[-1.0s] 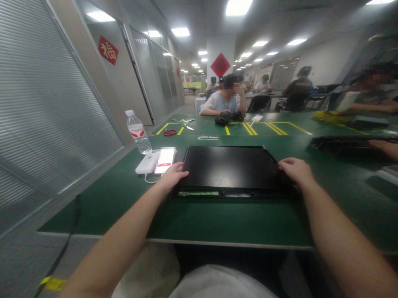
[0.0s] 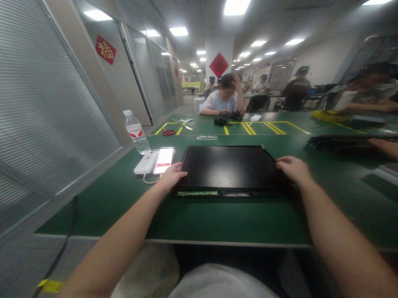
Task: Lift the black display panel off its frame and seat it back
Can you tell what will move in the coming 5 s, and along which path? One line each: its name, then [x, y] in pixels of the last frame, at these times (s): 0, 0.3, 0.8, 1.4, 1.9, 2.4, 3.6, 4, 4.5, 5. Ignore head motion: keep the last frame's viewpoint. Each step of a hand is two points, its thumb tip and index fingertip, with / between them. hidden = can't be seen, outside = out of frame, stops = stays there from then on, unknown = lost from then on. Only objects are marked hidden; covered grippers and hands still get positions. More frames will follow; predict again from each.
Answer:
left hand: [190, 175]/[189, 165] [189, 175]/[188, 165] [190, 174]/[187, 164] [189, 174]/[187, 167] [189, 174]/[185, 169] [189, 174]/[186, 170] [195, 189]/[197, 183] [192, 189]/[196, 183] stops

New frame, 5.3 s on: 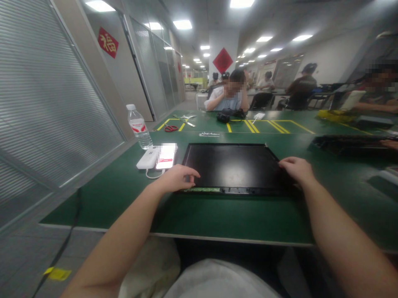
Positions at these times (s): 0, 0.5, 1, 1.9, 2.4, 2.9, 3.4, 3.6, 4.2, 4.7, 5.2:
left hand: [190, 184]/[199, 180] [193, 185]/[198, 181] [192, 184]/[199, 181] [189, 171]/[191, 170] [181, 169]/[181, 170] [179, 171]/[182, 171] [179, 171]/[183, 171] [180, 171]/[184, 171] [182, 171]/[188, 168] [180, 171]/[187, 165] [186, 166]/[183, 158]

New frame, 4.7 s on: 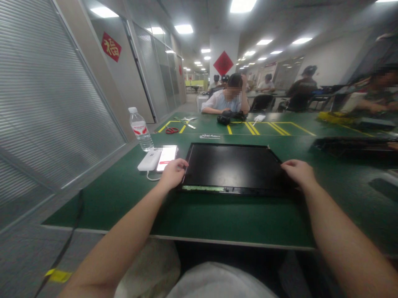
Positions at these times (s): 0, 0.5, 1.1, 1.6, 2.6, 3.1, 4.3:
left hand: [181, 173]/[188, 167] [187, 168]/[184, 160] [185, 165]/[181, 156] [190, 166]/[185, 156] [187, 172]/[189, 162] [193, 169]/[189, 165] [192, 164]/[188, 155]

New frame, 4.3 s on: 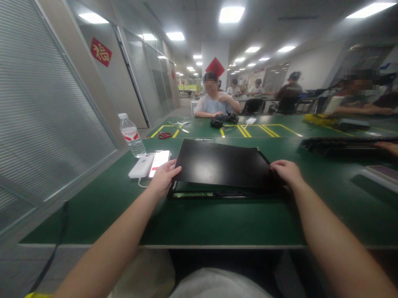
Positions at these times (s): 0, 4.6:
left hand: [185, 169]/[181, 160] [193, 201]/[194, 177]

